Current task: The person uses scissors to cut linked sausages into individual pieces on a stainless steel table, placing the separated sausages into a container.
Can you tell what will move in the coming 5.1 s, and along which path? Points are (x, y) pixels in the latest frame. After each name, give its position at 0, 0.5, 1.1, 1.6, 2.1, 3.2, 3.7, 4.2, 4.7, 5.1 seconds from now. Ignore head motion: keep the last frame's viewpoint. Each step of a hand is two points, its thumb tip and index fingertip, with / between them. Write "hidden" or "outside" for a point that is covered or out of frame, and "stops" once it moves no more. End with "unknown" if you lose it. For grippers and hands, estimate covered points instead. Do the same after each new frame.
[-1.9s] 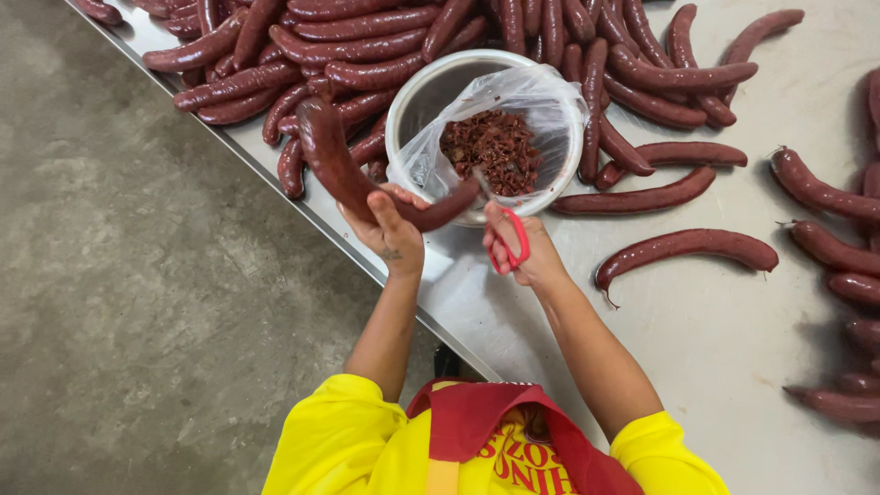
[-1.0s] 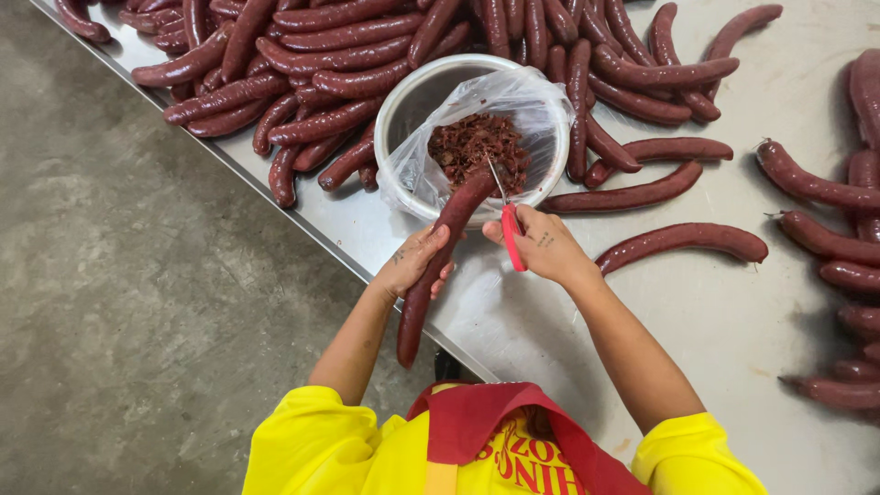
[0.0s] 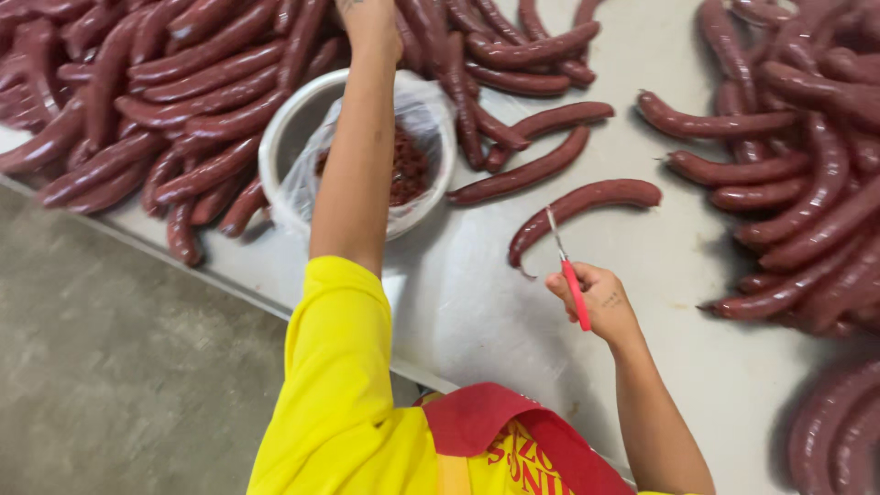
red-handled scissors: (568, 275) (601, 300) (454, 244) (408, 234) (409, 252) (458, 276) (610, 334) (541, 306) (417, 243) (420, 227)
dark red sausage: (525, 175) (511, 183) (374, 284) (313, 288) (196, 168) hidden hidden hidden hidden hidden
dark red sausage: (577, 201) (577, 201) (577, 201) (577, 201) (577, 201) (577, 201) (588, 199) (427, 140) (216, 193) (204, 206)
left hand: (416, 0)/outside (511, 195)/(517, 159) (367, 271)/(383, 256) (298, 274)/(320, 258) (208, 172)/(205, 156) outside (582, 221)/(577, 198) (461, 152)/(426, 133) (306, 180)/(250, 157) (287, 211)/(257, 182)
right hand: (546, 283)/(554, 294) (596, 298)/(579, 314) (440, 239)/(439, 247) (389, 231)/(404, 256) (399, 249)/(402, 271) (492, 236)/(439, 295) (666, 331)/(582, 346) (550, 307)/(524, 324) (397, 253)/(420, 258) (405, 218)/(418, 253)

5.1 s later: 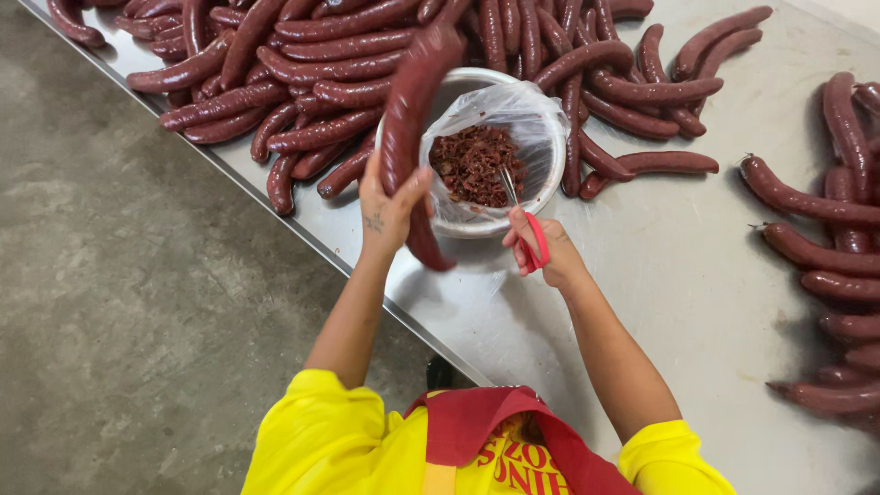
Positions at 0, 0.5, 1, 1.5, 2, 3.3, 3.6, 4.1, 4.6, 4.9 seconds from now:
red-handled scissors: (523, 223) (516, 227) (499, 237) (562, 287) (667, 373) outside (767, 427) (643, 341) (633, 314) (636, 294)
dark red sausage: (403, 144) (439, 257) (425, 260) (493, 129) outside (686, 20) (686, 20) hidden hidden hidden
dark red sausage: outside outside outside outside outside (716, 397) (621, 310) (582, 299) (576, 307) (579, 309)
dark red sausage: outside outside outside outside outside (774, 398) (642, 309) (590, 298) stops
straight dark red sausage: hidden hidden hidden hidden hidden (875, 433) (741, 344) (694, 299) stops
dark red sausage: hidden hidden hidden hidden hidden outside (800, 446) (709, 412) stops
left hand: (424, 174)/(401, 142) (444, 256)/(454, 241) (446, 277)/(443, 253) (490, 151)/(482, 145) (608, 69)/(597, 57) (743, 407)/(780, 342) (636, 312)/(633, 247) (616, 276)/(607, 248) (599, 275)/(588, 240) (588, 301)/(569, 259)
right hand: (513, 210)/(511, 247) (503, 231)/(499, 233) (482, 235)/(485, 250) (553, 291)/(538, 297) (659, 371)/(640, 373) outside (771, 426)/(743, 422) (657, 342)/(618, 348) (665, 307)/(610, 321) (663, 280)/(618, 298)

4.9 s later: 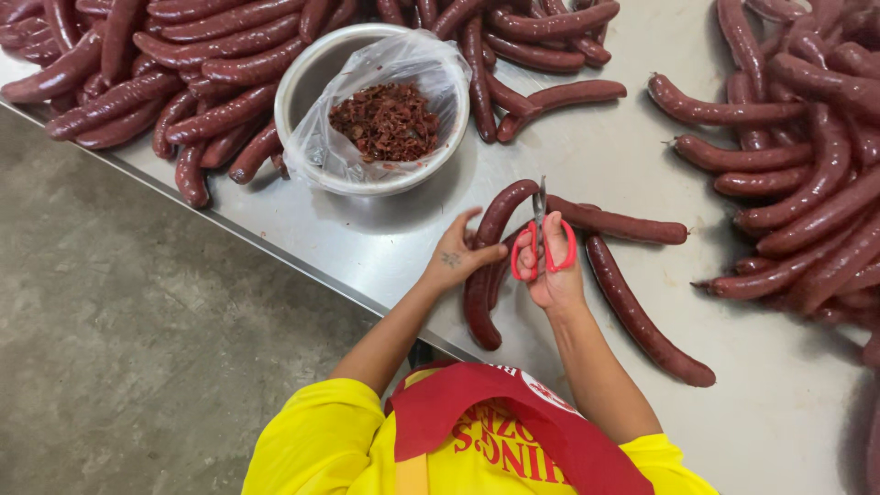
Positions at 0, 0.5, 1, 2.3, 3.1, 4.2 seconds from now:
red-handled scissors: (542, 234) (549, 226) (408, 218) (426, 207) (631, 287) (429, 223)
dark red sausage: (483, 257) (438, 220) (211, 137) (219, 63) (511, 51) (511, 51)
straight dark red sausage: (615, 224) (615, 224) (615, 224) (615, 224) (607, 232) (279, 158)
left hand: (502, 250)/(482, 213) (463, 242)/(456, 225) (272, 143)/(258, 126) (232, 38)/(231, 52) (608, 256)/(620, 231) (273, 133)/(231, 143)
right hand: (562, 215)/(527, 241) (559, 204)/(533, 231) (393, 223)/(401, 229) (416, 202)/(412, 226) (653, 284)/(600, 285) (417, 218)/(416, 237)

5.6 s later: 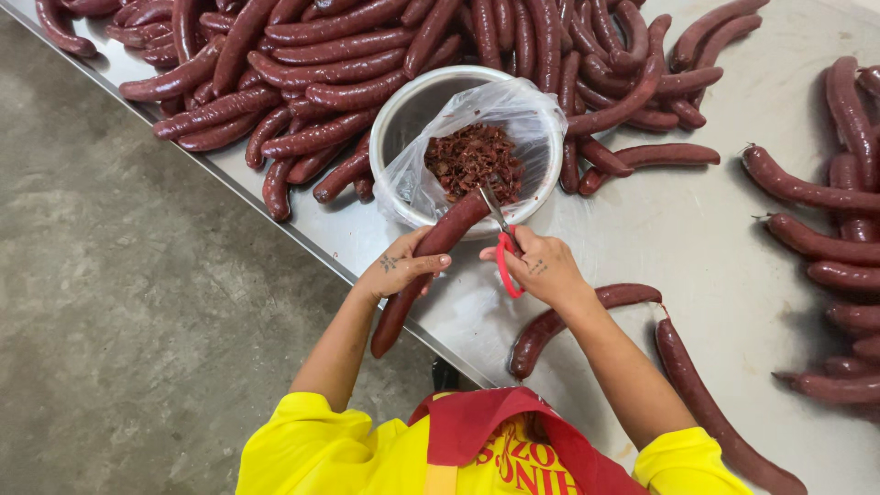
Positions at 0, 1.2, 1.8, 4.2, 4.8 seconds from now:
red-handled scissors: (503, 242) (736, 367) (623, 338) (635, 316) (755, 389)
dark red sausage: (571, 309) (557, 296) (536, 286) hidden hidden
straight dark red sausage: (419, 264) (617, 81) stops
dark red sausage: (715, 419) (715, 419) (715, 419) (715, 419) (678, 352)
left hand: (448, 260)/(450, 241) (585, 301)/(581, 265) (547, 300)/(545, 277) outside/(498, 4) (684, 377)/(700, 348)
right hand: (487, 255)/(518, 249) (735, 362)/(699, 357) (665, 327)/(595, 340) (640, 309)/(608, 329) (783, 398)/(707, 377)

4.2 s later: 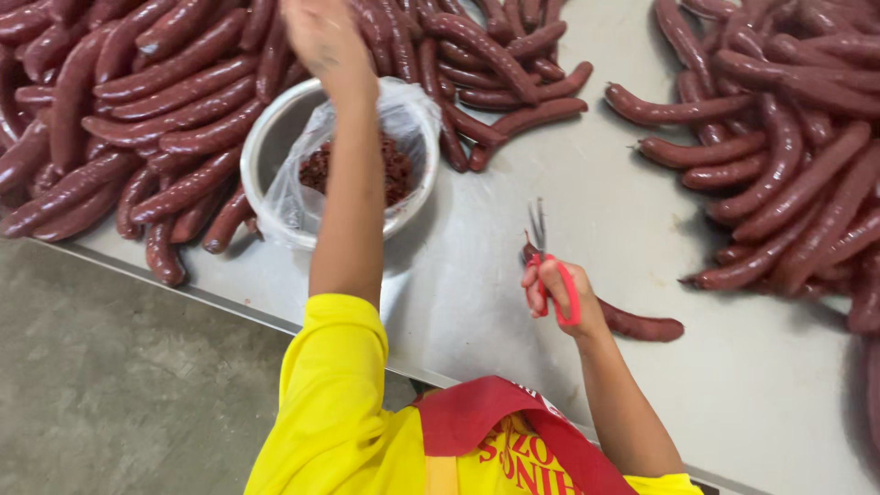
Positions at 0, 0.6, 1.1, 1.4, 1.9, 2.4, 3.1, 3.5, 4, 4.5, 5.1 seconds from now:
red-handled scissors: (546, 268) (652, 301) (488, 276) (411, 249) (388, 218) (373, 239) (377, 240) (377, 226) (385, 206) (381, 218) (387, 225)
dark red sausage: (598, 312) (595, 295) (284, 201) (176, 239) (147, 232) (266, 311) (221, 298) (192, 288) (194, 246) stops
left hand: outside/(327, 3) (610, 306)/(615, 275) (291, 162)/(252, 145) (137, 224)/(101, 207) (126, 211)/(96, 182) (318, 246)/(321, 230) (307, 243)/(287, 221) (305, 245)/(297, 214) (296, 210)/(287, 188) (308, 221)/(294, 194) (298, 237)/(299, 203)
right hand: (546, 262)/(528, 287) (672, 302)/(616, 304) (490, 268)/(477, 292) (403, 242)/(405, 266) (369, 218)/(389, 246) (347, 254)/(377, 249) (353, 251)/(377, 252) (368, 271)/(384, 214) (386, 214)/(401, 203) (369, 239)/(401, 218) (366, 248)/(391, 219)

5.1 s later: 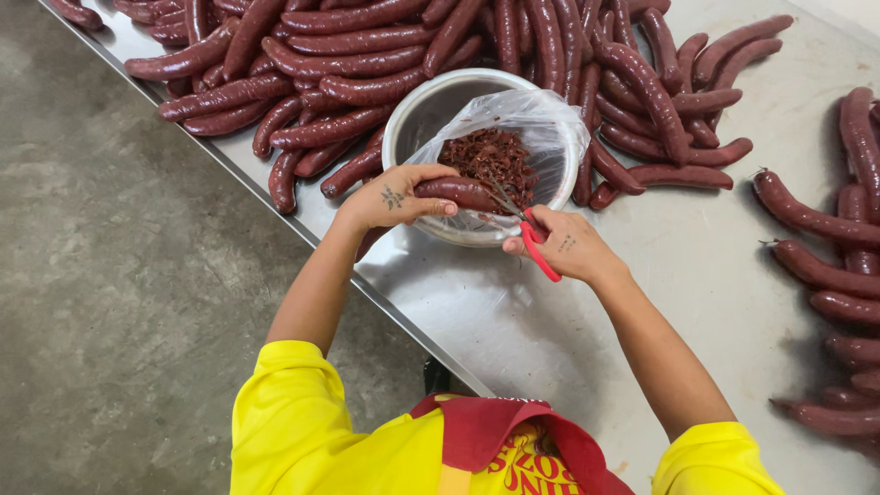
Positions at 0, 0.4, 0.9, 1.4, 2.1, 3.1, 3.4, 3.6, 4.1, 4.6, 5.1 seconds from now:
red-handled scissors: (528, 232) (532, 241) (548, 232) (611, 279) (770, 451) (810, 439) (781, 394) (743, 395) (630, 350) (599, 335) (599, 323)
dark red sausage: (408, 197) (407, 194) (391, 175) hidden hidden hidden hidden hidden hidden hidden hidden
dark red sausage: hidden hidden hidden hidden outside (788, 350) (729, 353) (688, 347) (569, 320) (548, 316) (529, 219)
dark red sausage: hidden hidden hidden hidden hidden outside outside outside (757, 339) (737, 329) (737, 329)
dark red sausage: hidden hidden hidden hidden hidden outside outside outside (719, 393) (709, 382) (709, 382)
dark red sausage: hidden hidden hidden hidden hidden hidden outside outside (700, 436) (658, 426) (658, 426)
left hand: (453, 213)/(461, 182) (447, 216)/(462, 190) (444, 212)/(451, 184) (582, 47)/(613, 4) (809, 333)/(811, 317) (776, 364)/(756, 346) (720, 366)/(704, 345) (675, 360)/(662, 338) (565, 327)/(553, 314) (544, 325)/(535, 310) (521, 248)/(508, 226)
right hand: (503, 246)/(531, 228) (510, 257)/(532, 247) (524, 243)/(541, 245) (590, 289)/(603, 286) (751, 448)/(742, 440) (848, 450)/(783, 424) (824, 407)/(752, 385) (794, 407)/(722, 386) (667, 341)/(609, 351) (615, 322)/(576, 336) (612, 315)/(576, 325)

